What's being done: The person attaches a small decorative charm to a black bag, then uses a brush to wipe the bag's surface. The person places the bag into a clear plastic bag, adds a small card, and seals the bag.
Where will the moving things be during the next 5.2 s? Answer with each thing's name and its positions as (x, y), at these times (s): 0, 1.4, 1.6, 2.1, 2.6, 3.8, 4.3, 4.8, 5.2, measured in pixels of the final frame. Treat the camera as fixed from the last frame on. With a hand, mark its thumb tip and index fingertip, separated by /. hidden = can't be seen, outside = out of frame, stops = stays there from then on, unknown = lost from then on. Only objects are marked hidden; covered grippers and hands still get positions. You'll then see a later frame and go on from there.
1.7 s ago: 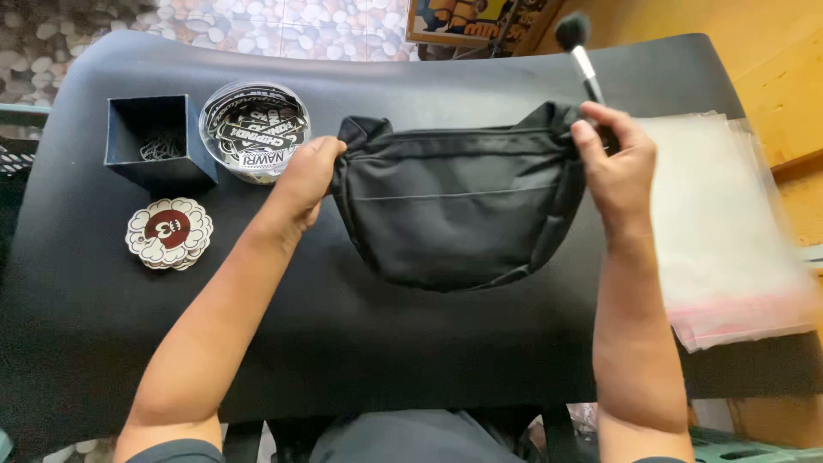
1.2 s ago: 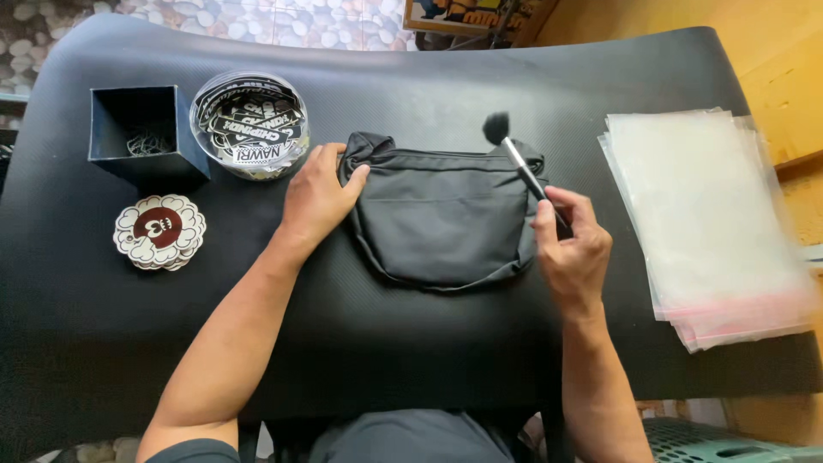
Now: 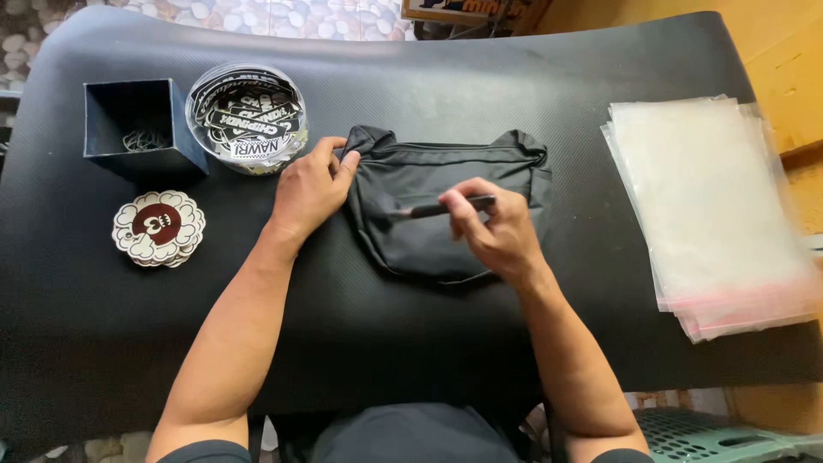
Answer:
black makeup brush: (435, 208) (633, 216) (638, 218) (635, 215) (612, 170) (488, 233) (444, 188) (449, 168) (560, 214)
left hand: (355, 156)/(345, 147) (427, 207)/(422, 192) (522, 263)/(504, 250) (535, 243)/(531, 221) (533, 249)/(540, 228) (394, 282)/(372, 246) stops
right hand: (450, 195)/(442, 208) (660, 239)/(650, 226) (653, 232)/(658, 226) (652, 228)/(653, 220) (594, 160)/(597, 161) (493, 249)/(490, 233) (447, 200)/(440, 186) (445, 169)/(442, 160) (576, 217)/(565, 213)

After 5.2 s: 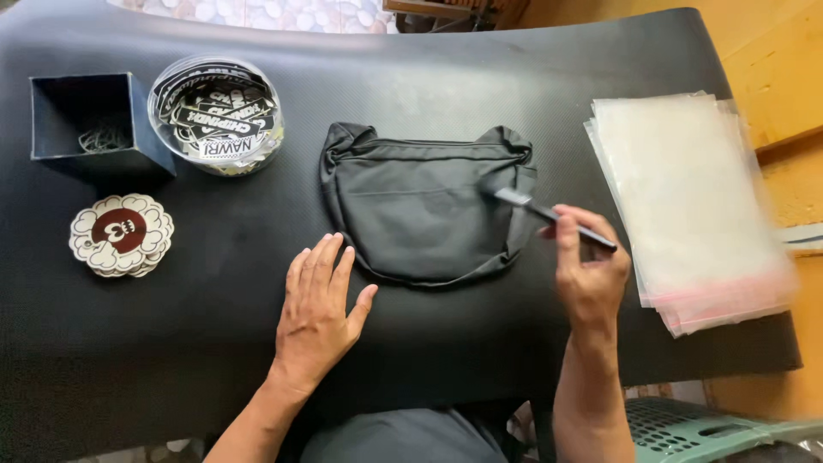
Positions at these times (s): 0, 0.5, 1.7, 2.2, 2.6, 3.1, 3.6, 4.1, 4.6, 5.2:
black zippered bag with tag: (427, 207) (427, 207) (446, 191) (475, 166) (452, 195) (442, 191) stops
black makeup brush: (547, 213) (435, 231) (584, 154) (630, 114) (618, 161) (438, 204) (492, 162) (537, 209) (473, 253) (435, 230)
left hand: (376, 285)/(351, 250) (374, 284)/(353, 251) (350, 164)/(344, 149) (343, 178)/(352, 175) (344, 233)/(356, 215) (381, 268)/(370, 230) (383, 267)/(369, 229) (382, 269)/(367, 222) (382, 268)/(358, 216) (381, 263)/(345, 205)
right hand: (562, 217)/(551, 212) (460, 239)/(447, 226) (551, 181)/(570, 167) (574, 167)/(586, 157) (598, 195)/(598, 166) (464, 206)/(444, 199) (507, 170)/(493, 159) (550, 226)/(540, 206) (505, 275)/(483, 256) (441, 237)/(421, 226)

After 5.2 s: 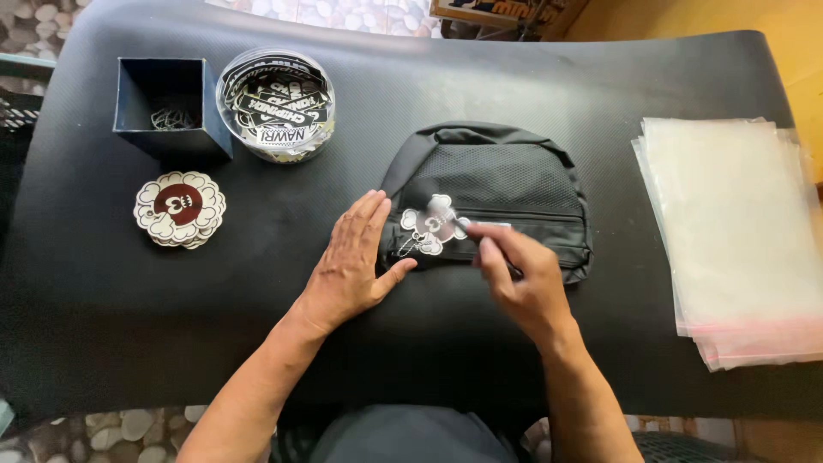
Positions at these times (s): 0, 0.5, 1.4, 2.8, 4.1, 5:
black makeup brush: (476, 234) (481, 191) (623, 284) (454, 247) (526, 248) (637, 244)
left hand: (418, 261)/(389, 202) (416, 264)/(392, 207) (412, 268)/(414, 225) (408, 260)/(378, 197) (417, 265)/(408, 223) (381, 261)/(373, 221)
right hand: (482, 242)/(463, 229) (503, 198)/(483, 186) (654, 303)/(632, 283) (484, 245)/(459, 239) (528, 316)/(523, 281) (734, 263)/(758, 257)

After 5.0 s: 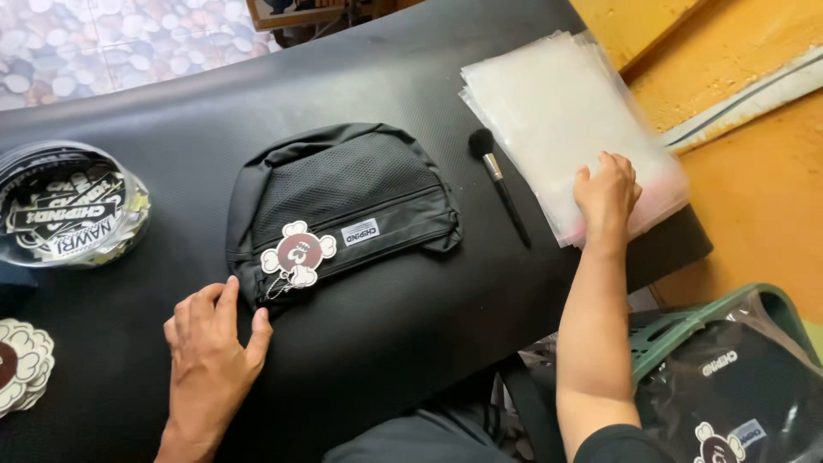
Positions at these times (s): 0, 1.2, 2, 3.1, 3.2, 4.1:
black zippered bag with tag: (341, 208) (330, 209) (395, 328) (401, 321) stops
clear plastic zip bag: (572, 129) (461, 106) (282, 182) (286, 174) (289, 176) (269, 160)
left hand: (261, 316)/(233, 282) (386, 256)/(389, 248) (367, 377)/(367, 369) (318, 277)/(307, 242) (325, 265)/(315, 243) (289, 193)/(281, 193)
right hand: (585, 168)/(601, 155) (498, 106)/(508, 112) (286, 183)/(310, 178) (426, 227)/(429, 199) (425, 234)/(430, 199) (367, 209)/(371, 178)

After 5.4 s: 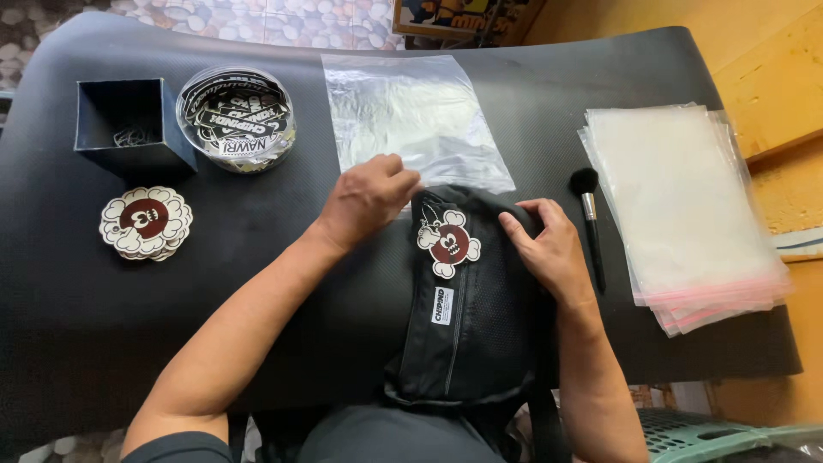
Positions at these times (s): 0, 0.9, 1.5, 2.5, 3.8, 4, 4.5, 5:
black zippered bag with tag: (471, 298) (459, 312) (426, 259) (417, 182) (418, 196) (417, 191) (416, 180) (415, 171)
clear plastic zip bag: (414, 125) (413, 134) (411, 131) (412, 133) (419, 162) (418, 158) stops
left hand: (416, 182)/(410, 182) (422, 214)/(422, 215) (418, 207)/(420, 210) (422, 210)/(415, 217) (355, 256)/(349, 256) (354, 255)/(350, 255) (356, 254)/(355, 262) (358, 253)/(359, 262)
right hand: (504, 216)/(517, 211) (528, 282)/(533, 284) (504, 295)/(514, 254) (462, 265)/(471, 246) (409, 308)/(421, 280) (417, 293)/(434, 279) (429, 268)/(447, 257) (422, 257)/(439, 250)

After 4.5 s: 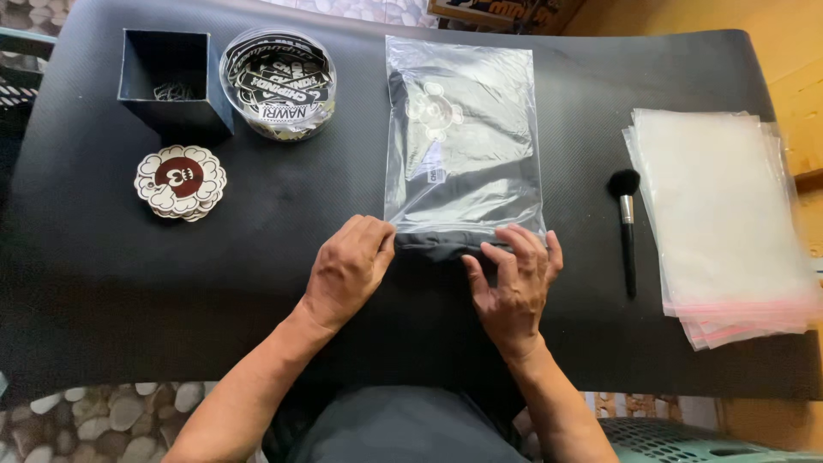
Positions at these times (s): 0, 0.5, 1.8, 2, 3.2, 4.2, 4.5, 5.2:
black zippered bag with tag: (462, 163) (460, 155) (458, 143) stops
clear plastic zip bag: (463, 139) (462, 135) (460, 148) (458, 147) (458, 150) stops
left hand: (392, 234)/(390, 242) (394, 232)/(394, 242) (405, 236)/(413, 237) (396, 231)/(408, 230) (381, 232)/(374, 210) (377, 236)/(374, 209) (402, 262)/(380, 214) (389, 244)/(391, 233)
right hand: (463, 255)/(484, 246) (456, 244)/(476, 239) (472, 241)/(470, 232) (491, 243)/(497, 221) (535, 249)/(539, 223) (535, 253)/(537, 226) (543, 238)/(554, 221) (287, 99)/(296, 90)

